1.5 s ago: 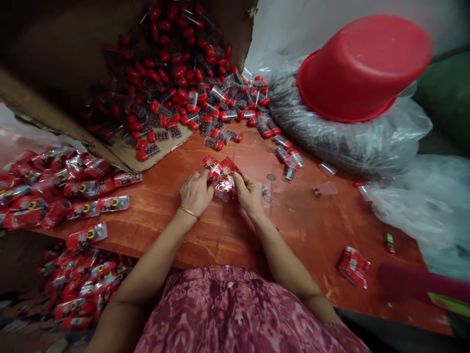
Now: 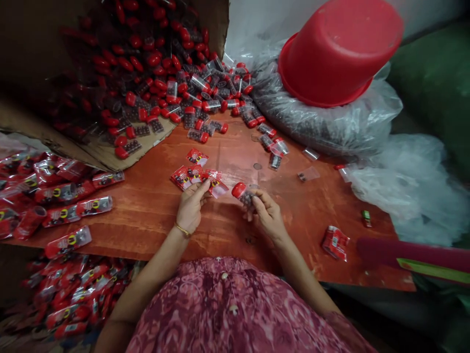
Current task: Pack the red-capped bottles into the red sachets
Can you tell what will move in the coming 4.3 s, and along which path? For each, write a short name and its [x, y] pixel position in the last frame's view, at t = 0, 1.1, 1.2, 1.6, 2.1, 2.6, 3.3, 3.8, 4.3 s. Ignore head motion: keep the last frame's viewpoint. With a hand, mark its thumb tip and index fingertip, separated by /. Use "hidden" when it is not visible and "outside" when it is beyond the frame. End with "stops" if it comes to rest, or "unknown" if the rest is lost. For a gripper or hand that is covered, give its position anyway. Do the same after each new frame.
red-capped clear bottle: [244, 194] [238, 199] [236, 202] [234, 203] [232, 209] [228, 205] [218, 194] [210, 190] [213, 188]
red printed sachet: [214, 183] [215, 184] [215, 185] [215, 185] [217, 185] [219, 184] [206, 187] [196, 185] [198, 185]
left hand: [212, 181]/[210, 184] [212, 182]/[210, 186] [211, 182]/[210, 186] [209, 182]/[208, 185] [211, 184]/[211, 191] [218, 190]/[218, 191] [221, 191]/[224, 197] [209, 185]/[212, 186] [214, 187]/[218, 188]
right hand: [254, 198]/[247, 194] [244, 207]/[242, 196] [243, 210]/[241, 199] [240, 212]/[237, 204] [240, 206]/[238, 204] [237, 201]/[235, 201] [227, 195]/[224, 194] [218, 197]/[218, 194] [213, 196]/[215, 200]

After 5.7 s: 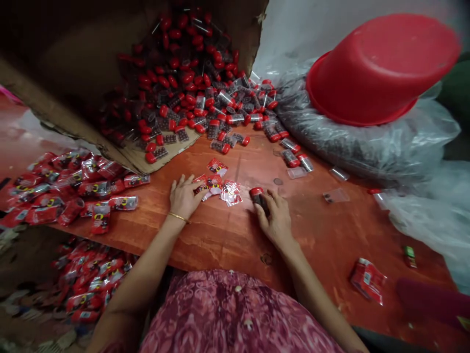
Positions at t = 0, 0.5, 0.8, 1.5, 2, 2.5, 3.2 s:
red-capped clear bottle: [259, 200] [263, 201] [263, 201] [263, 201] [263, 201] [263, 199] [254, 217]
red printed sachet: [214, 183] [214, 183] [214, 179] [213, 185] [226, 194] [230, 191] [235, 199]
left hand: [207, 190]/[205, 182] [217, 185]/[212, 173] [215, 179]/[215, 178] [212, 186]/[212, 181] [230, 195]/[227, 196] [230, 191]/[225, 194] [238, 197]/[234, 197]
right hand: [256, 204]/[258, 193] [227, 195]/[231, 184] [226, 195]/[232, 183] [217, 190]/[214, 198] [232, 198]/[231, 209] [262, 203]/[266, 202] [252, 218]/[249, 216]

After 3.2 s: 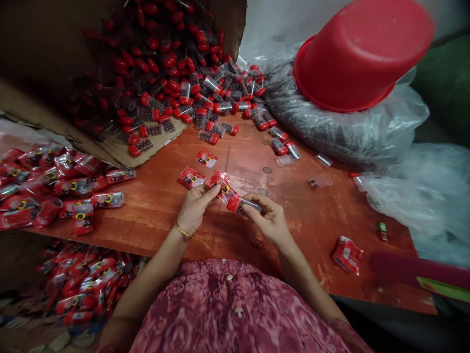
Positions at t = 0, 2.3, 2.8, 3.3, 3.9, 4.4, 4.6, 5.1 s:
red printed sachet: [191, 177] [191, 177] [191, 177] [191, 177] [191, 177] [199, 192] [196, 191] [209, 188]
right hand: [241, 207]/[239, 205] [236, 63]/[239, 61] [238, 93]/[238, 86] [236, 131]/[238, 128] [234, 182]/[233, 171] [213, 197]/[209, 190] [206, 191]/[204, 189] [218, 190]/[221, 204]

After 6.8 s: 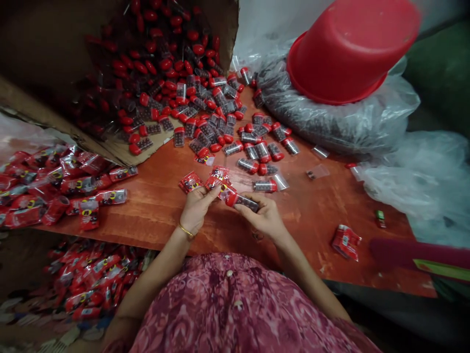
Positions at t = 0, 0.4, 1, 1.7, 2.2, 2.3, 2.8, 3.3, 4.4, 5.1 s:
red-capped clear bottle: [242, 201] [239, 193] [230, 196] hidden hidden hidden hidden hidden hidden hidden
red printed sachet: [222, 188] [222, 184] [213, 190] [210, 192] [134, 187] stops
red-capped clear bottle: [264, 185] [264, 185] [264, 185] [264, 185] [256, 184] [248, 187] [246, 186] [246, 186] [250, 184] [251, 194]
red printed sachet: [190, 182] [190, 182] [190, 182] [190, 182] [190, 182] [190, 182] [194, 182] [201, 174] [220, 171] [223, 177]
left hand: [226, 186]/[225, 192] [234, 191]/[229, 189] [233, 190]/[235, 189] [223, 191]/[224, 192] [156, 187]/[166, 184] [191, 189]/[186, 182] [196, 185]/[196, 179] [200, 176]/[200, 182] [218, 177]/[215, 182] [223, 178]/[219, 186]
right hand: [234, 206]/[234, 200] [233, 197]/[233, 195] [232, 199]/[232, 199] [215, 205]/[224, 202] [247, 189]/[250, 185] [240, 196]/[242, 190] [218, 192]/[216, 189] [210, 174]/[213, 188] [241, 188]/[254, 176] [248, 200]/[248, 189]

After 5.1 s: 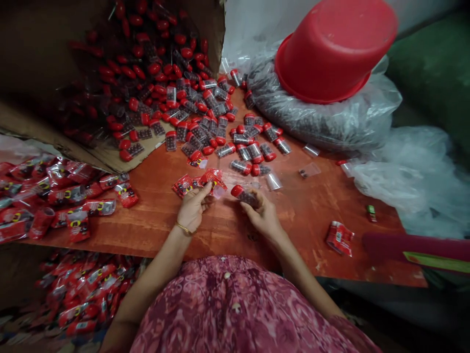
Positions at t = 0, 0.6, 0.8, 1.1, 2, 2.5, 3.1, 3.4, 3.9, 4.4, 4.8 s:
red-capped clear bottle: [245, 196] [236, 207] [234, 203] [233, 198] [219, 196] [220, 192] [221, 194] [220, 190] [229, 191] [237, 200] [236, 202]
red printed sachet: [213, 182] [217, 187] [217, 187] [217, 180] [202, 180] [206, 175] [210, 179] [209, 176] [226, 189] [236, 199] [235, 202]
left hand: [215, 182]/[212, 189] [219, 186]/[217, 192] [220, 186]/[219, 190] [228, 190]/[221, 182] [221, 183]/[224, 184] [214, 183]/[224, 189] [225, 186]/[226, 189] [214, 183]/[224, 193] [232, 198]/[235, 191] [230, 205]/[233, 197] [227, 207]/[230, 200]
right hand: [241, 202]/[241, 191] [236, 217]/[230, 207] [234, 212]/[229, 203] [230, 205]/[228, 193] [214, 204]/[215, 196] [214, 200]/[217, 194] [214, 200]/[218, 196] [215, 199]/[218, 195] [232, 200]/[229, 185] [236, 204]/[232, 203] [233, 205]/[231, 204]

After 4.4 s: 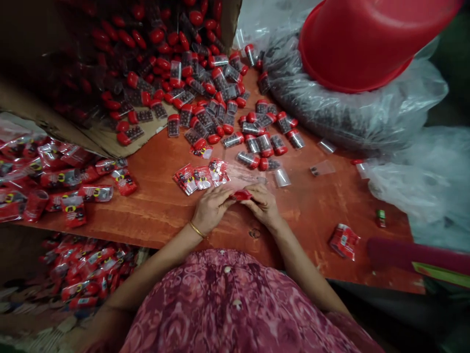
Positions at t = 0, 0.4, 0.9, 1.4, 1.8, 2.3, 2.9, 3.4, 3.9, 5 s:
red printed sachet: [241, 195] [239, 197] [106, 196] [102, 207] stops
red-capped clear bottle: [248, 160] [248, 160] [248, 160] [248, 160] [248, 160] [248, 160] [243, 160] [253, 178] [248, 201] [231, 185]
red printed sachet: [203, 177] [203, 177] [203, 177] [203, 177] [208, 170] [212, 176] [215, 172] [214, 173] [221, 178] [217, 173]
clear capless bottle: [281, 176] [281, 176] [279, 175] [296, 180] [311, 185] stops
left hand: [233, 200]/[237, 192] [230, 201]/[233, 194] [131, 209]/[124, 200] [195, 179]/[194, 171] [205, 174]/[205, 171] [213, 179]/[216, 190] [215, 173]/[209, 183] [215, 172]/[210, 179] [224, 176]/[221, 183] [228, 179]/[228, 184]
right hand: [240, 200]/[236, 198] [236, 200]/[234, 198] [275, 177]/[281, 168] [285, 184]/[297, 171] [241, 183]/[237, 177] [221, 179]/[224, 193] [239, 164]/[242, 159] [251, 184]/[257, 180] [249, 204]/[248, 206] [228, 189]/[227, 193]

